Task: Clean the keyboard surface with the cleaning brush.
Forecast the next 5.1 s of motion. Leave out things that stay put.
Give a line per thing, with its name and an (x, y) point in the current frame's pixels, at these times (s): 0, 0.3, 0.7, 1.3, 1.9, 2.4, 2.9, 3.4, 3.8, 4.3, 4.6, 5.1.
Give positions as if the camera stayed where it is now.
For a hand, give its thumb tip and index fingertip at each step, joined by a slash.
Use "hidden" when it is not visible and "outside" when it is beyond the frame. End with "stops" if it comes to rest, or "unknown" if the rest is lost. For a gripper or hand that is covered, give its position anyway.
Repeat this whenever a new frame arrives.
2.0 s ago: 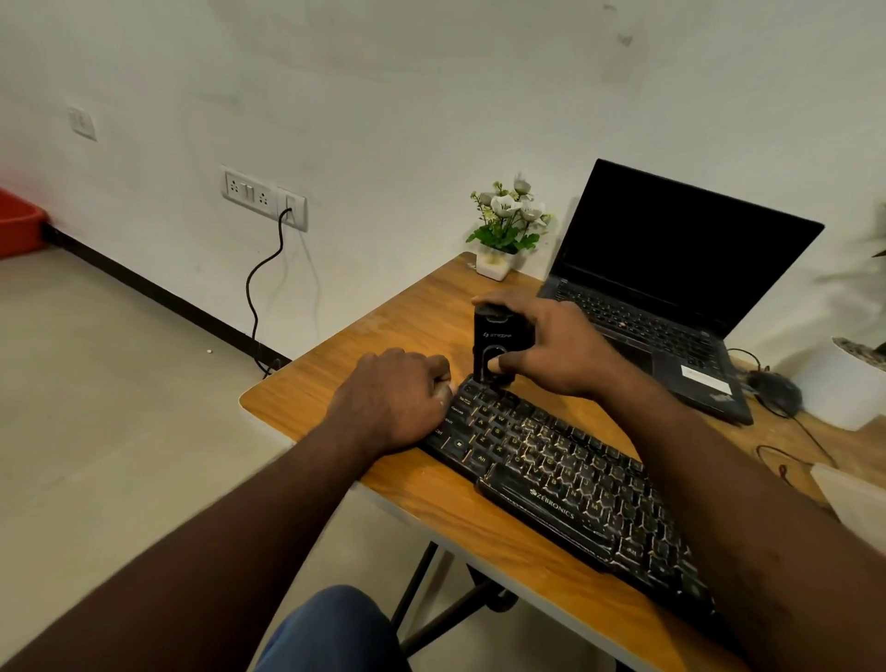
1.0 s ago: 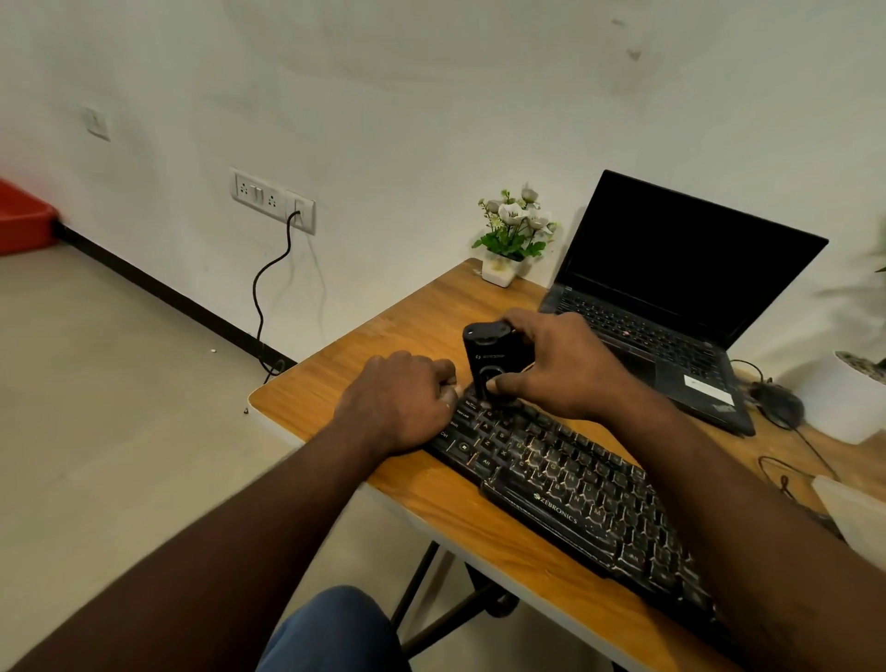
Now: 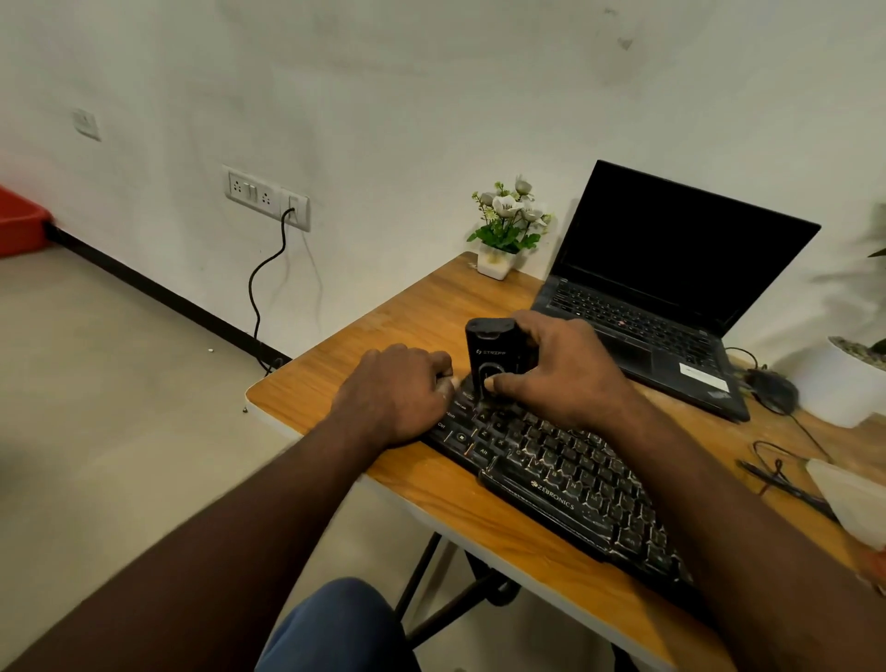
black cleaning brush: (496, 360) (509, 362) (516, 370) (547, 358) (558, 364) (541, 365) (555, 370) (582, 378) (563, 386) (537, 379) (542, 372) (555, 370)
right hand: (487, 384)/(490, 336) (498, 386)/(502, 335) (512, 395)/(513, 346) (538, 378)/(549, 331) (550, 384)/(559, 340) (542, 386)/(548, 345) (549, 394)/(553, 349) (570, 398)/(582, 355) (559, 407)/(567, 367) (535, 401)/(538, 349) (535, 396)/(539, 342) (549, 395)/(554, 350)

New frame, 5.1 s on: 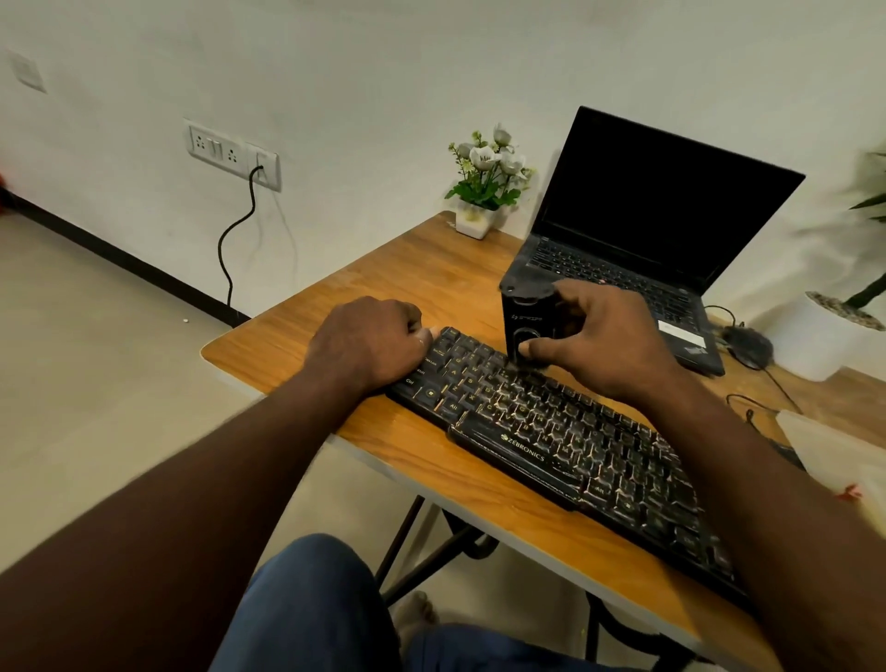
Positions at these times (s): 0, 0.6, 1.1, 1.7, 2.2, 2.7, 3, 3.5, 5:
black cleaning brush: (527, 323) (507, 342) (492, 338) (497, 339) (490, 353) (440, 377) (418, 375) (435, 370) (527, 384)
left hand: (436, 319)/(408, 339) (436, 321)/(407, 341) (433, 320)/(404, 341) (434, 321)/(410, 338) (429, 322)/(408, 340) (426, 336)/(406, 346) (416, 339)/(407, 344) (424, 338)/(409, 347) (441, 336)/(433, 329)
right hand: (521, 348)/(527, 302) (510, 366)/(506, 320) (492, 361)/(487, 312) (492, 366)/(492, 313) (484, 382)/(484, 319) (438, 409)/(440, 343) (411, 410)/(416, 337) (423, 407)/(435, 340) (518, 407)/(532, 350)

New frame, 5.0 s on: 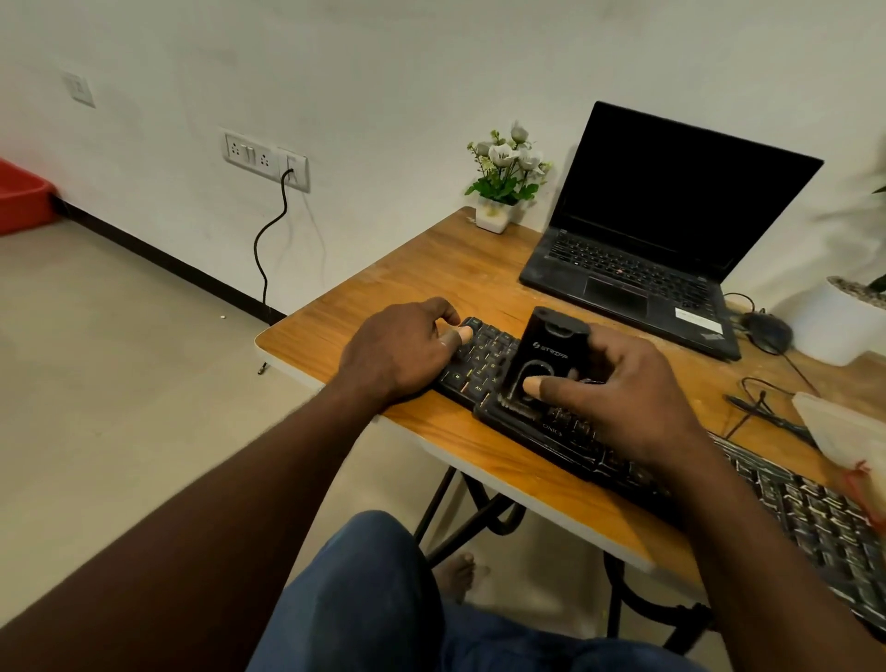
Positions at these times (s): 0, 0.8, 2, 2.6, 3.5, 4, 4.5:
black cleaning brush: (543, 363) (494, 355) (541, 324) (537, 321) (555, 302) (545, 320) (553, 323)
left hand: (465, 324)/(457, 318) (455, 325)/(457, 328) (480, 334)/(466, 311) stops
right hand: (535, 384)/(548, 333) (491, 374)/(491, 322) (537, 348)/(541, 314) (535, 347)/(535, 306) (545, 321)/(554, 285) (534, 347)/(541, 297) (542, 349)/(553, 300)

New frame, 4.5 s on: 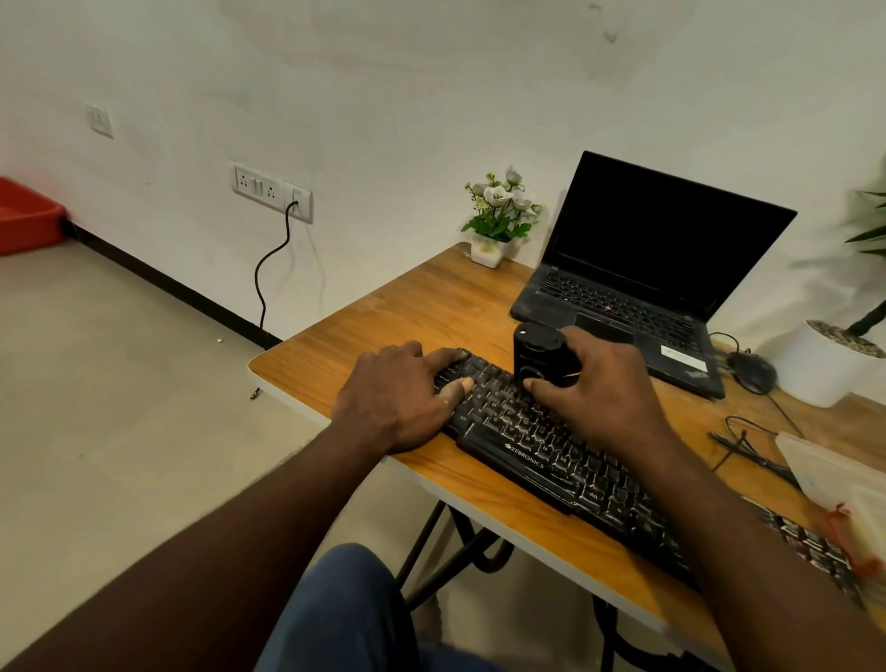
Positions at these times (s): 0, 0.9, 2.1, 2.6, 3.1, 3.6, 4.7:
black cleaning brush: (539, 358) (527, 344) (547, 343) (517, 364) (520, 368) (517, 370) (513, 382)
right hand: (528, 383)/(539, 335) (520, 366)/(523, 326) (541, 360)/(555, 321) (519, 384)/(520, 346) (520, 388)/(525, 353) (521, 391)/(523, 359) (512, 407)/(516, 374)

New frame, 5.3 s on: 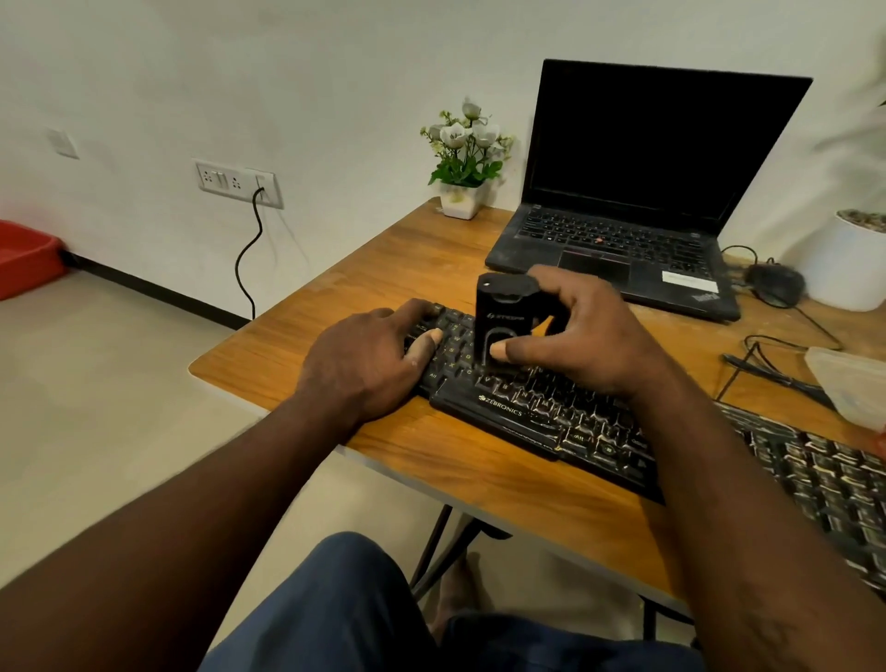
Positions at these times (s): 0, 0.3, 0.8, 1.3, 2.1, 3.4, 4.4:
black cleaning brush: (504, 323) (503, 331) (510, 307) (494, 319) (518, 296) (465, 272) (539, 302)
right hand: (500, 349)/(503, 306) (494, 357)/(500, 314) (494, 332)/(515, 295) (484, 341)/(501, 303) (505, 317)/(525, 276) (459, 283)/(471, 267) (531, 318)/(537, 286)

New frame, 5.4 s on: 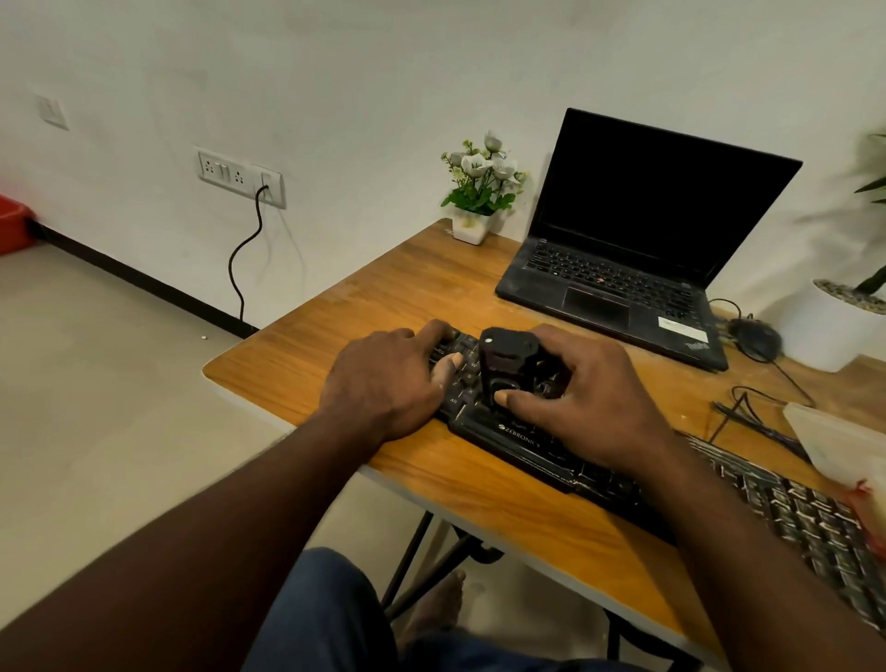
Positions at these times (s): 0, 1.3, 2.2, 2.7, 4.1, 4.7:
black cleaning brush: (508, 370) (519, 382) (543, 327) (561, 312) (573, 330) (575, 329)
left hand: (457, 347)/(447, 324) (447, 341)/(446, 326) (453, 340)/(450, 323) (451, 329)/(452, 312) (462, 340)/(450, 316) (464, 342)/(450, 315)
right hand: (503, 392)/(505, 342) (500, 409)/(519, 378) (533, 346)/(541, 313) (554, 311)/(578, 251) (557, 352)/(573, 308) (564, 347)/(580, 304)

